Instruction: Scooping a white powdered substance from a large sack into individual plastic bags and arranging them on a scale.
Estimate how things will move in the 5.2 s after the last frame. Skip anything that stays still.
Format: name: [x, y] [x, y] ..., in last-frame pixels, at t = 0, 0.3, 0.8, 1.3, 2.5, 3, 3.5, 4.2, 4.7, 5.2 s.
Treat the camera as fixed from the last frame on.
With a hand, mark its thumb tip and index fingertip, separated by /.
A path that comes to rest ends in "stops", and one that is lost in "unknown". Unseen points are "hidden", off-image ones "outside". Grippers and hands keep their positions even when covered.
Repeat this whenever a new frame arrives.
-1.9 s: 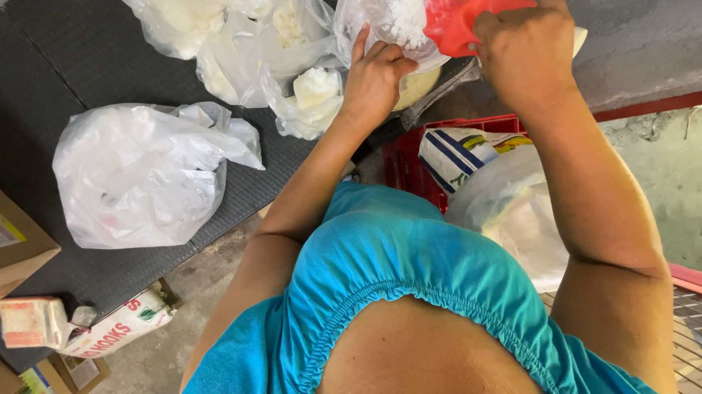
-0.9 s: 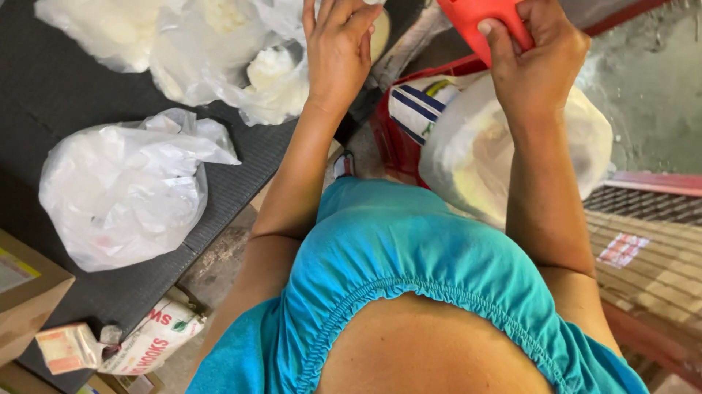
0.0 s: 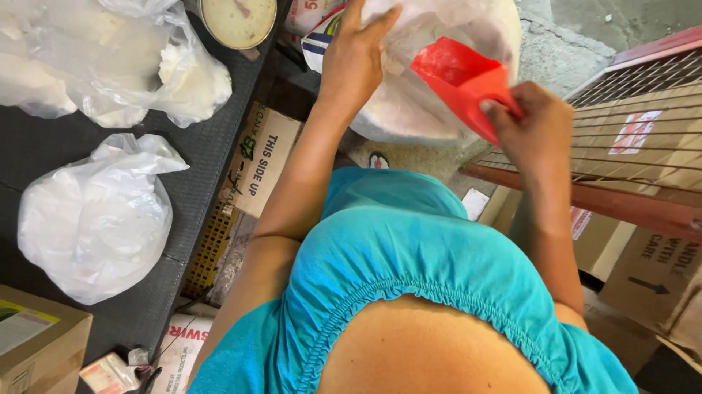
red plastic scoop: [469, 85] [429, 69] [437, 58] [440, 62] [431, 62] [429, 66] [447, 78] [303, 38] outside outside
left hand: [383, 48]/[399, 10] [382, 42]/[404, 10] [395, 41]/[412, 16] [395, 39]/[411, 16] [389, 43]/[406, 19] [387, 41]/[403, 17] unknown
right hand: [486, 106]/[502, 104] [437, 85]/[450, 75] [442, 74]/[456, 65] [443, 75]/[457, 67] [434, 77]/[448, 69] [436, 79]/[448, 73] [461, 112]/[475, 115] [338, 78]/[354, 76] outside outside

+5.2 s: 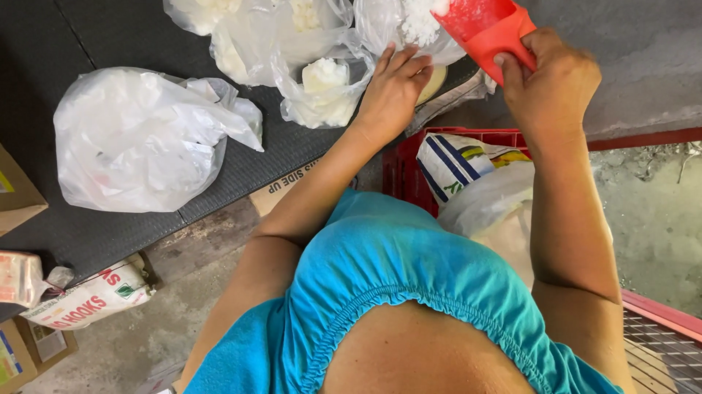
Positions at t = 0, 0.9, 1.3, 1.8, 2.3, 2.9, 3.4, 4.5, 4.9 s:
red plastic scoop: [488, 30] [475, 23] [475, 19] [478, 15] [544, 85] [572, 267] [515, 180] [505, 168] [526, 192]
left hand: [412, 87]/[426, 68] [411, 91]/[428, 73] [410, 92]/[428, 74] [417, 90]/[429, 73] [427, 97]/[440, 84] [511, 200]/[533, 165] [520, 177]/[531, 148] [547, 160]/[546, 144] [545, 156]/[543, 144]
right hand: [510, 68]/[526, 56] [515, 45]/[509, 53] [512, 49]/[512, 51] [514, 54]/[516, 49] [555, 97]/[568, 92] [591, 302]/[602, 303] [523, 197]/[522, 196] [509, 173]/[520, 172] [529, 210]/[542, 209]

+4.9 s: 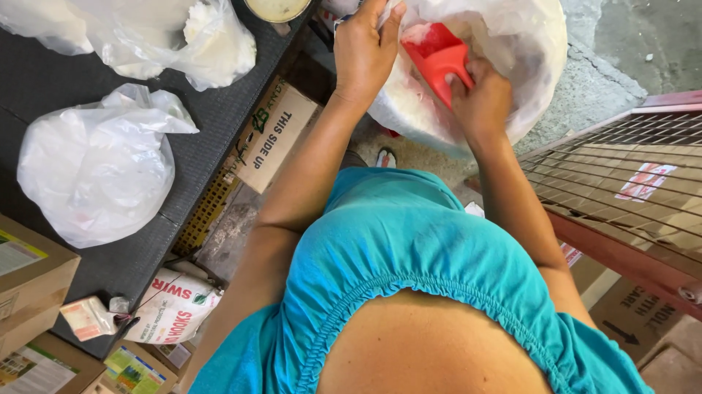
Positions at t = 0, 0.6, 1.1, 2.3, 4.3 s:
red plastic scoop: [439, 60] [457, 95] outside outside [482, 39]
left hand: [401, 7]/outside [371, 35]/[362, 6] outside outside [287, 17]/[281, 3]
right hand: [452, 78]/[466, 70] [480, 138]/[494, 142] outside outside [508, 20]/[524, 9]

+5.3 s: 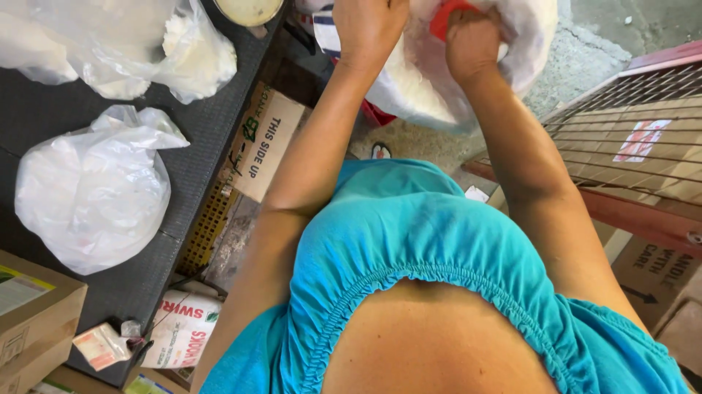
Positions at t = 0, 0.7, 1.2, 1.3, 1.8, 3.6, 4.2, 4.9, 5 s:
red plastic scoop: [446, 19] [461, 17] [455, 25] [455, 24] [451, 39] [454, 79] [376, 18] outside outside
left hand: outside outside outside/[374, 16] outside/[376, 12] [397, 2]/[379, 16] unknown
right hand: [461, 32]/[465, 25] [474, 22]/[483, 23] [466, 37]/[475, 38] [470, 34]/[475, 34] [461, 54]/[470, 48] [483, 109]/[488, 105] [428, 39]/[433, 28] outside outside

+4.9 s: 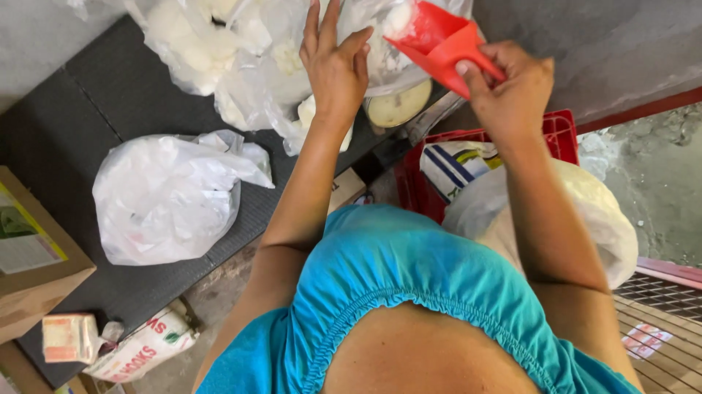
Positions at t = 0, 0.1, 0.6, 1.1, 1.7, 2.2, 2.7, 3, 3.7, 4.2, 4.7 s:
red plastic scoop: [442, 46] [438, 42] [430, 31] [425, 24] [416, 25] [403, 28] [418, 23] [431, 28] [484, 71] [590, 181] [551, 241]
left hand: [361, 48]/[367, 30] [362, 51]/[365, 31] [350, 48]/[356, 16] [345, 49]/[353, 16] [342, 50]/[348, 18] [338, 51]/[346, 23] [338, 51]/[345, 24] [344, 47]/[349, 21] [374, 59]/[350, 20] [480, 161]/[491, 122] [491, 184]/[505, 173]
right hand: [469, 65]/[482, 56] [470, 61]/[481, 48] [465, 51]/[469, 34] [454, 45]/[455, 28] [445, 46]/[444, 37] [427, 48]/[424, 36] [451, 45]/[451, 41] [463, 52]/[459, 35] [502, 96]/[515, 80] [615, 215]/[610, 207] [582, 266]/[587, 263]

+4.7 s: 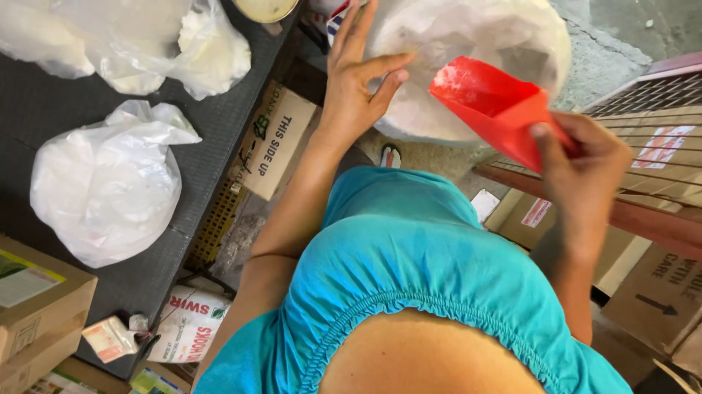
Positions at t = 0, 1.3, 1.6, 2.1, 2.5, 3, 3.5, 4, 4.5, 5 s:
red plastic scoop: [499, 109] [456, 41] [461, 47] [470, 71] [500, 74] outside outside outside outside outside
left hand: [403, 71]/[409, 50] [407, 56]/outside [409, 56]/[421, 3] [416, 44]/outside [376, 12]/outside outside outside outside outside outside
right hand: [541, 125]/[548, 118] [483, 44]/[465, 34] [490, 54]/[472, 39] [501, 95]/[508, 67] [535, 112]/[562, 82] outside outside outside outside outside

